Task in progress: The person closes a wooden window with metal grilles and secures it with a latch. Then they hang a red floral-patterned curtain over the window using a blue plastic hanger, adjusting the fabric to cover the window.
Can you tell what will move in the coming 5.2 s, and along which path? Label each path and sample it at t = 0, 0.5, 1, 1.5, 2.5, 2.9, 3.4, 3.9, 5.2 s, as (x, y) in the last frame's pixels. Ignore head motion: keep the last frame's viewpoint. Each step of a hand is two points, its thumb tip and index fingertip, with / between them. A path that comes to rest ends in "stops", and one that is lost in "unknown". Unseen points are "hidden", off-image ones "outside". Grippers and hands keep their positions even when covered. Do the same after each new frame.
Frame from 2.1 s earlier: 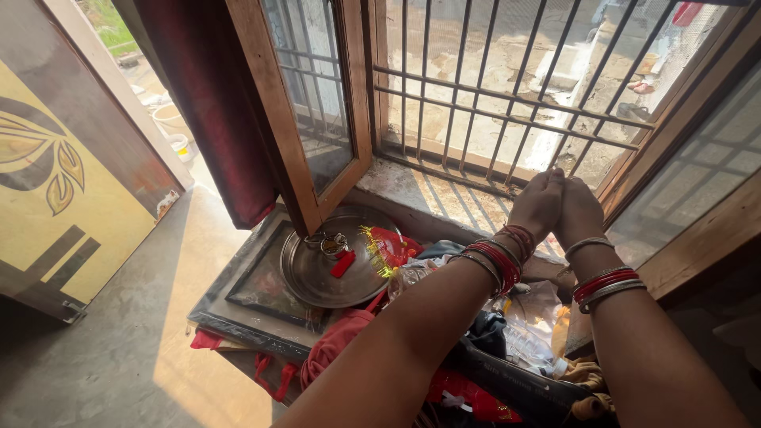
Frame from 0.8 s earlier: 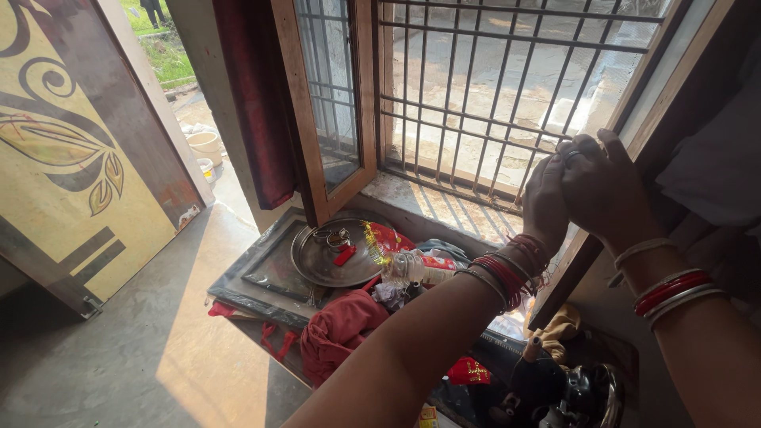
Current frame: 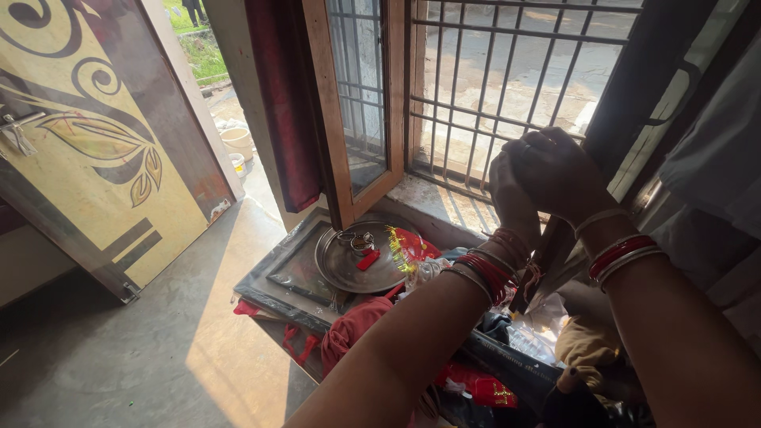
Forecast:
wooden glass-paned window shutter: (648, 131) (609, 122) (596, 111) (586, 90) (575, 93) (590, 80) (591, 86) (590, 97) (597, 113)
left hand: (499, 156)/(514, 146) (505, 145)/(531, 141) (515, 143)/(529, 137) (506, 132)/(506, 116) (508, 121)/(505, 99) (516, 112)/(516, 93) (511, 114)/(515, 96) (520, 111)/(522, 93) (536, 112)/(532, 86)
right hand: (509, 160)/(508, 153) (537, 107)/(534, 71) (531, 78)/(532, 30) (506, 71)/(510, 36) (501, 57)/(503, 42) (501, 65)/(500, 67) (501, 73)/(500, 78) (508, 75)/(507, 82) (523, 78)/(521, 83)

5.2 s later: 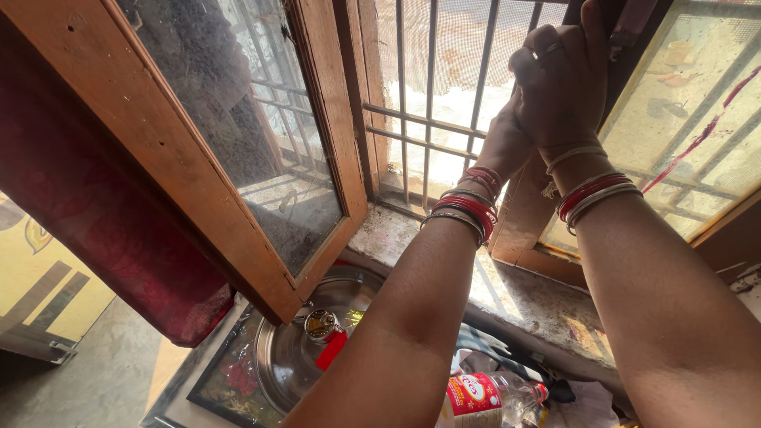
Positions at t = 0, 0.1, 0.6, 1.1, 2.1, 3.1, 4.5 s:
wooden glass-paned window shutter: (672, 137) (672, 138) (679, 128) (646, 153) stops
wooden glass-paned window shutter: (232, 131) (232, 131) (232, 131) (232, 131) (232, 131) (232, 131) (229, 77)
left hand: (546, 117)/(537, 73) (547, 117)/(541, 75) (541, 106)/(542, 88) (474, 147)/(473, 135) (369, 207)/(414, 191) (335, 232)/(374, 207) (99, 165)/(128, 160)
right hand: (528, 72)/(525, 80) (529, 73)/(526, 79) (534, 65)/(520, 73) (478, 149)/(470, 137) (606, 213)/(520, 190) (532, 226)/(463, 206) (173, 157)/(202, 125)

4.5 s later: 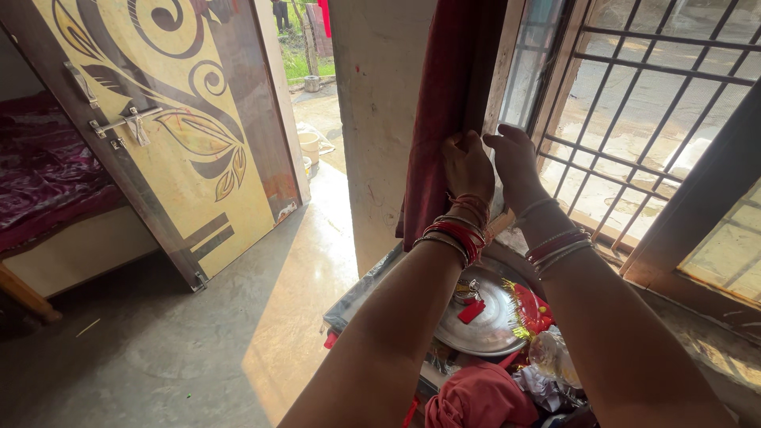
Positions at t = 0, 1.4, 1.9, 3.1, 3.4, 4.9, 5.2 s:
wooden glass-paned window shutter: (523, 101) (561, 88) (617, 70) (693, 95) (706, 86) stops
left hand: (470, 130)/(459, 134) (533, 102)/(545, 112) (580, 93)/(583, 102) (674, 94)/(678, 97) (692, 97)/(690, 100) (733, 71)/(737, 78) (739, 72)/(741, 82)
right hand: (489, 137)/(498, 125) (548, 104)/(580, 80) (598, 97)/(632, 84) (700, 120)/(736, 89) (721, 94)/(742, 47) (749, 86)/(755, 48) (753, 89)/(760, 50)

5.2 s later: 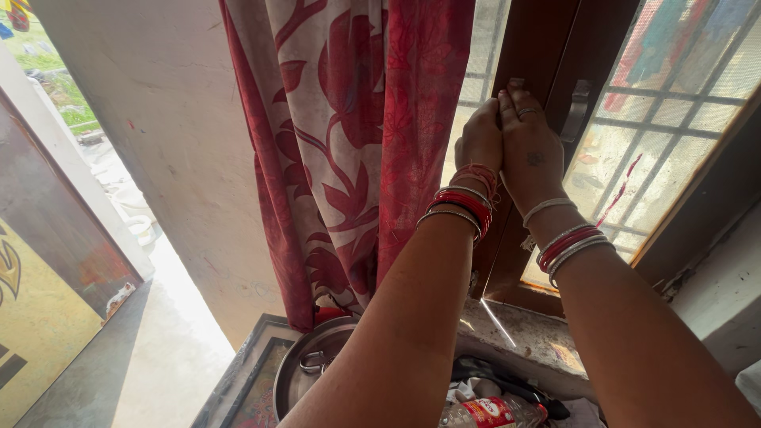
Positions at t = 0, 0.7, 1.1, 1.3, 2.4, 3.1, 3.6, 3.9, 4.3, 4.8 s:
wooden glass-paned window shutter: (482, 119) (473, 129) (462, 140) (462, 139) (473, 126) (471, 132) (470, 148) (468, 147) (467, 148) (461, 201)
left hand: (496, 107)/(501, 114) (493, 110)/(497, 110) (496, 112)/(498, 109) (495, 116)/(497, 110) (496, 114)/(497, 108) (501, 116)/(500, 107) (493, 179)/(491, 151) (491, 177)/(497, 151) (486, 190)/(492, 160) (475, 220)/(483, 191)
right hand: (508, 125)/(503, 90) (506, 127)/(502, 88) (503, 130)/(503, 87) (503, 131)/(503, 87) (503, 134)/(506, 85) (506, 142)/(514, 90) (494, 205)/(498, 160) (498, 203)/(499, 154) (504, 202)/(497, 162) (493, 232)/(488, 201)

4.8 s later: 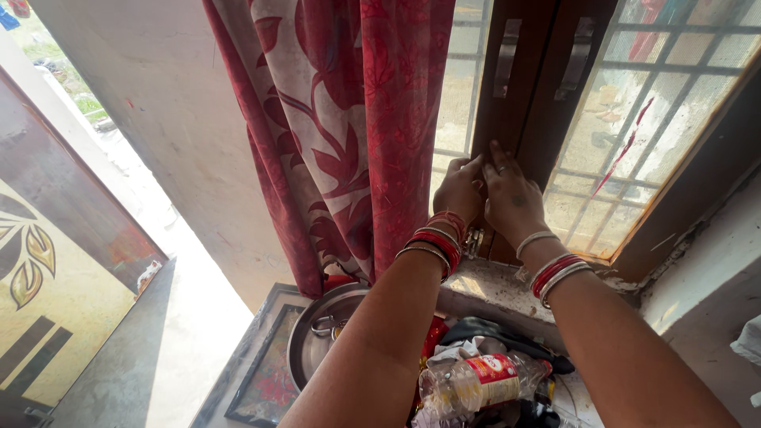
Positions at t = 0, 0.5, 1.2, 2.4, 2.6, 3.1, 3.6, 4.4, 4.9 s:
left hand: (475, 181)/(483, 150) (470, 220)/(476, 193) (469, 253)/(470, 235) (468, 240)/(470, 243) (468, 241)/(471, 245) (472, 265)/(475, 265) (471, 244)/(470, 242) (484, 234)/(475, 226) (498, 171)/(494, 168)
right hand: (492, 191)/(487, 160) (487, 220)/(476, 207) (490, 239)/(482, 232) (492, 247)/(489, 246) (491, 246)/(489, 245) (484, 244)/(486, 244) (490, 246)/(490, 248) (485, 222)/(489, 227) (506, 169)/(507, 173)

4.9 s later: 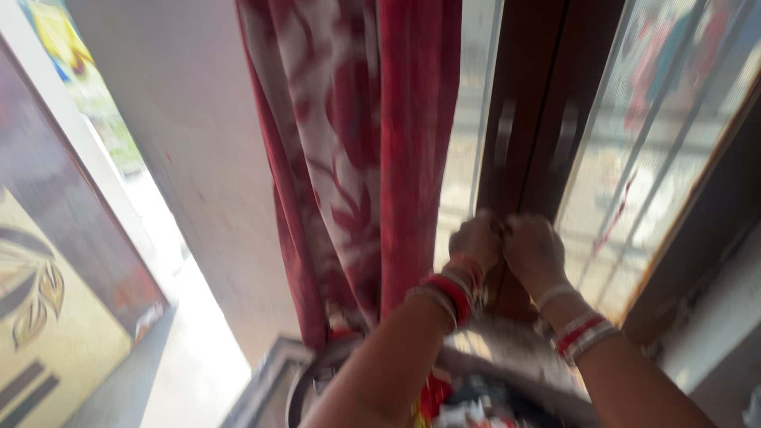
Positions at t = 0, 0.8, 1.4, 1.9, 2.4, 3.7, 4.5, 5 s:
left hand: (499, 229)/(494, 227) (555, 64)/(550, 30) outside outside outside outside outside outside
right hand: (506, 228)/(506, 232) (565, 58)/(569, 10) outside outside outside outside outside outside

